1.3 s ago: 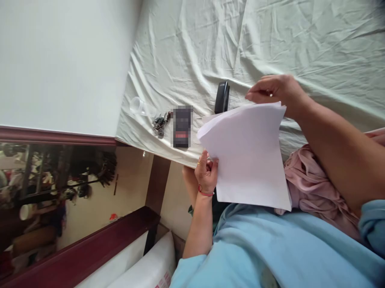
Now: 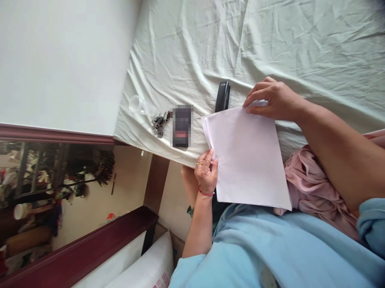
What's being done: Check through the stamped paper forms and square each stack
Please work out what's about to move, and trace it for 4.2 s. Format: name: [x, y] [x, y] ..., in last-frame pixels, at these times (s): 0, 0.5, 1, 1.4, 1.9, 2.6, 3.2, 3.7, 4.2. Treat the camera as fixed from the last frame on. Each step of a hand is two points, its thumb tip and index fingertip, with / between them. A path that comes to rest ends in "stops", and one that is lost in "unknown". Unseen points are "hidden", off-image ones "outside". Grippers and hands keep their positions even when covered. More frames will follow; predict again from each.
left hand: [217, 159]/[213, 150] [217, 159]/[213, 149] [215, 159]/[213, 150] [216, 159]/[210, 147] [217, 158]/[211, 147] [217, 158]/[213, 150] [218, 158]/[218, 155] [216, 158]/[219, 156] [213, 160]/[221, 161]
right hand: [244, 112]/[245, 110] [246, 112]/[243, 111] [253, 119]/[252, 119] [253, 118]/[251, 118] [253, 116]/[252, 115] [250, 117]/[250, 116] [252, 103]/[251, 112] [249, 96]/[252, 111] unknown

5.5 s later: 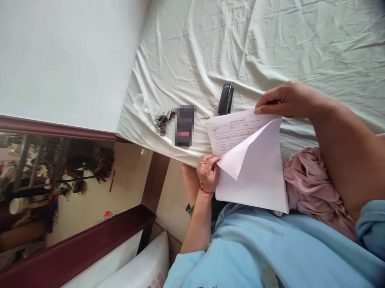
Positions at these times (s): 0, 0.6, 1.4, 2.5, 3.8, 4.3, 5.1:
left hand: [213, 162]/[221, 159] [214, 161]/[221, 160] [213, 161]/[222, 160] [213, 158]/[212, 151] [216, 162]/[221, 158] stops
right hand: [253, 116]/[258, 116] [251, 119]/[256, 118] [252, 114]/[253, 113] [274, 146]/[276, 141] [252, 114]/[257, 113] [252, 112]/[255, 114] [256, 112]/[255, 114]

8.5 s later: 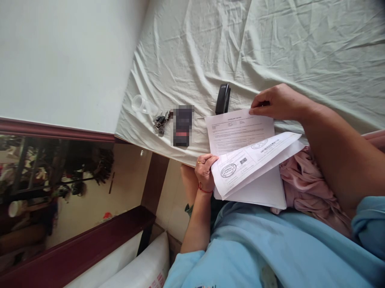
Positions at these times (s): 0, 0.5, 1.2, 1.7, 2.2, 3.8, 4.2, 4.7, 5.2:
right hand: [248, 112]/[251, 114] [247, 115]/[251, 115] [246, 117]/[251, 116] [246, 115]/[254, 114] [259, 131]/[264, 126] [249, 111]/[252, 113] [248, 111]/[248, 114] [253, 113]/[254, 114] [250, 111]/[250, 115]

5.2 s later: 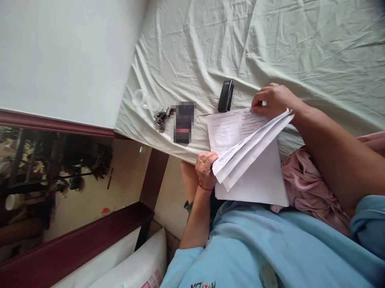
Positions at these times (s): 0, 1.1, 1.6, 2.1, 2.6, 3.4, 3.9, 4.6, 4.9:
left hand: [218, 160]/[221, 158] [217, 159]/[220, 158] [217, 160]/[220, 157] [216, 159]/[209, 153] [217, 158]/[200, 146] [217, 157]/[218, 151] [216, 157]/[219, 152] [219, 157]/[204, 144] [218, 159]/[218, 153]
right hand: [252, 108]/[253, 113] [254, 110]/[256, 112] [255, 110]/[256, 111] [260, 111]/[258, 113] [261, 113]/[258, 112] [252, 98]/[258, 101] [248, 107]/[250, 107] [261, 116]/[262, 114] [278, 120]/[273, 120]

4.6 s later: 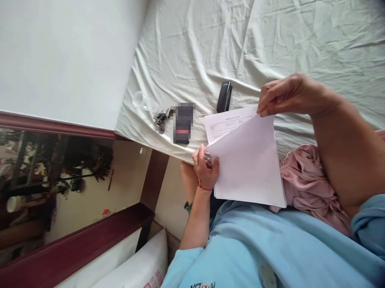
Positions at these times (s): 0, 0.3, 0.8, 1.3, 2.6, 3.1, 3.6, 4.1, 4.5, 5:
left hand: [218, 158]/[204, 144] [217, 160]/[217, 154] [215, 159]/[219, 157] [215, 158]/[218, 157] [216, 159]/[219, 156] [216, 159]/[219, 158] [216, 160]/[218, 157] [217, 159]/[217, 157] [217, 158]/[203, 148] [216, 158]/[217, 153]
right hand: [258, 116]/[260, 114] [274, 120]/[271, 120] [253, 99]/[258, 101] [251, 111]/[259, 108] [256, 111]/[259, 111] [259, 109]/[259, 110] [254, 110]/[261, 109] unknown

